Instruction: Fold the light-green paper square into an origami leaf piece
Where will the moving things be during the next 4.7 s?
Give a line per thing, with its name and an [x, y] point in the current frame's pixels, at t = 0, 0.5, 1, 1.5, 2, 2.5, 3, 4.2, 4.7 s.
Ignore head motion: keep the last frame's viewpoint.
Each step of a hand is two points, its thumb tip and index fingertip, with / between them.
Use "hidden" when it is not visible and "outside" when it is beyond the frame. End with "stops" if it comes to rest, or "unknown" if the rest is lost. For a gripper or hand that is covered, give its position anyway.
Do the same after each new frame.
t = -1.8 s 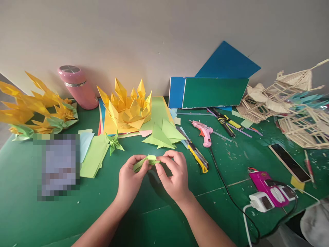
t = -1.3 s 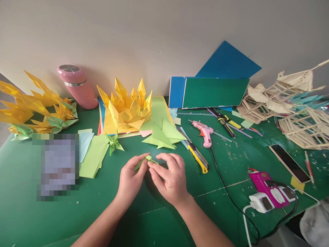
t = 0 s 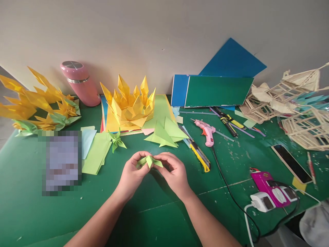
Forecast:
light-green folded origami leaf piece: [150, 161] [148, 164] [149, 162] [148, 162] [151, 162] [152, 164] [154, 164] stops
left hand: [156, 161]/[150, 158] [153, 161]/[150, 162] [154, 160]/[152, 158] [153, 159]/[150, 160] [155, 161]/[150, 158] [155, 162]/[152, 160] [156, 164]/[154, 162] [158, 164]/[153, 161] [162, 164]/[155, 160]
right hand: [154, 164]/[152, 161] [154, 165]/[151, 163] [156, 163]/[152, 162] [154, 163]/[151, 162] [158, 161]/[153, 160] [158, 162]/[154, 162] [160, 163]/[162, 168] [159, 162]/[157, 167] [161, 160]/[160, 164]

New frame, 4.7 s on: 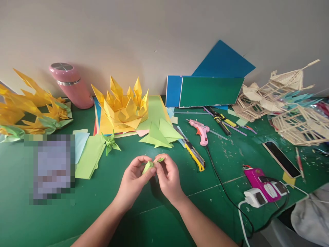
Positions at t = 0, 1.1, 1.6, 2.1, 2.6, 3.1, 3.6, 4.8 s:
light-green folded origami leaf piece: [151, 165] [144, 166] [145, 168] [145, 167] [150, 163] [151, 166] [148, 163] [146, 162]
left hand: [156, 166]/[150, 162] [152, 168]/[146, 162] [153, 170]/[147, 164] [152, 168]/[146, 162] [151, 164]/[151, 163] [157, 168]/[153, 164] [151, 163]/[141, 161] [149, 160]/[139, 153]
right hand: [156, 162]/[155, 165] [156, 166]/[148, 164] [157, 166]/[150, 162] [155, 166]/[150, 161] [154, 165]/[153, 157] [154, 166]/[159, 158] [153, 163]/[156, 162] [155, 163]/[151, 171]

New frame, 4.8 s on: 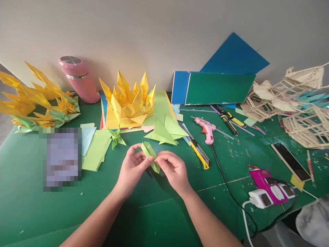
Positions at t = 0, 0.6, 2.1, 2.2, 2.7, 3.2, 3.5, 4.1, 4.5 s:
light-green folded origami leaf piece: [151, 157] [155, 156] [154, 157] [155, 156] [158, 156] [161, 158] [160, 159] [160, 162] [160, 163]
left hand: [154, 155]/[144, 148] [159, 160]/[149, 151] [155, 156]/[149, 155] [155, 156]/[146, 155] [158, 157]/[152, 157] [162, 160]/[157, 159] [161, 157]/[157, 157] [162, 160]/[155, 165] [164, 162]/[156, 166]
right hand: [160, 159]/[156, 166] [158, 161]/[167, 159] [156, 159]/[160, 163] [153, 161]/[158, 163] [158, 158]/[159, 154] [161, 162]/[162, 155] [160, 160]/[162, 157] [161, 162]/[160, 162] [160, 164]/[161, 163]

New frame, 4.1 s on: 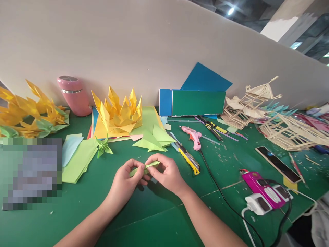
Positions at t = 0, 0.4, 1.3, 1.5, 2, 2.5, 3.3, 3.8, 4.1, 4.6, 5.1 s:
light-green folded origami leaf piece: [147, 167] [147, 168] [147, 171] [148, 173] [149, 175] [150, 169] [144, 169] [143, 168] [144, 166] [143, 165] [143, 163]
left hand: [149, 164]/[142, 172] [151, 166]/[143, 173] [148, 165]/[145, 176] [150, 168]/[145, 176] [148, 172]/[144, 177] [152, 171]/[146, 171] [150, 165]/[147, 164] [152, 171]/[149, 165] [150, 167]/[148, 164] [151, 167]/[146, 163] [148, 164]/[146, 159]
right hand: [148, 167]/[147, 167] [147, 170]/[147, 168] [147, 170]/[149, 165] [146, 172]/[148, 169] [146, 172]/[147, 172] [149, 166]/[149, 159] [152, 168]/[147, 171] [151, 169]/[148, 174] [148, 173]/[147, 175] [155, 166]/[147, 169] [150, 171]/[143, 169]

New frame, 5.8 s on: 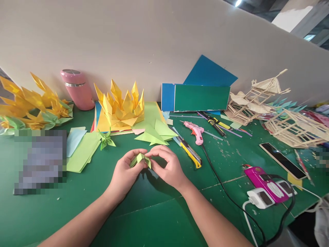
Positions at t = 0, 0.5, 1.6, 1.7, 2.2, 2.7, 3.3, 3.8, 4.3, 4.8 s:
right hand: [151, 160]/[146, 160] [146, 161]/[145, 161] [149, 159]/[144, 158] [149, 159]/[145, 158] [150, 158]/[153, 159] [151, 160]/[151, 154] [154, 158]/[154, 162] [152, 158]/[151, 164] [151, 159]/[149, 155] [152, 159]/[151, 162]

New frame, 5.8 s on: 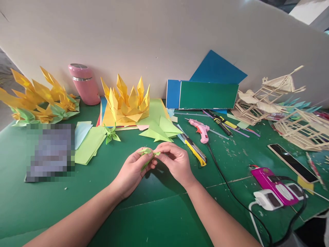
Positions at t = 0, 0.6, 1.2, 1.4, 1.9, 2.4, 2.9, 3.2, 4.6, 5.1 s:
left hand: [156, 151]/[153, 155] [159, 156]/[154, 154] [159, 156]/[154, 157] [157, 153]/[154, 156] [153, 151]/[142, 146] [155, 152]/[143, 144] [155, 151]/[142, 141] [154, 151]/[141, 141] [158, 154]/[152, 150] [161, 158]/[154, 153]
right hand: [155, 154]/[155, 157] [159, 153]/[160, 157] [160, 150]/[163, 157] [157, 153]/[158, 156] [154, 155]/[157, 148] [156, 157]/[155, 157] [158, 153]/[158, 157] [156, 152]/[159, 148] [155, 155]/[161, 142] [159, 153]/[164, 143]

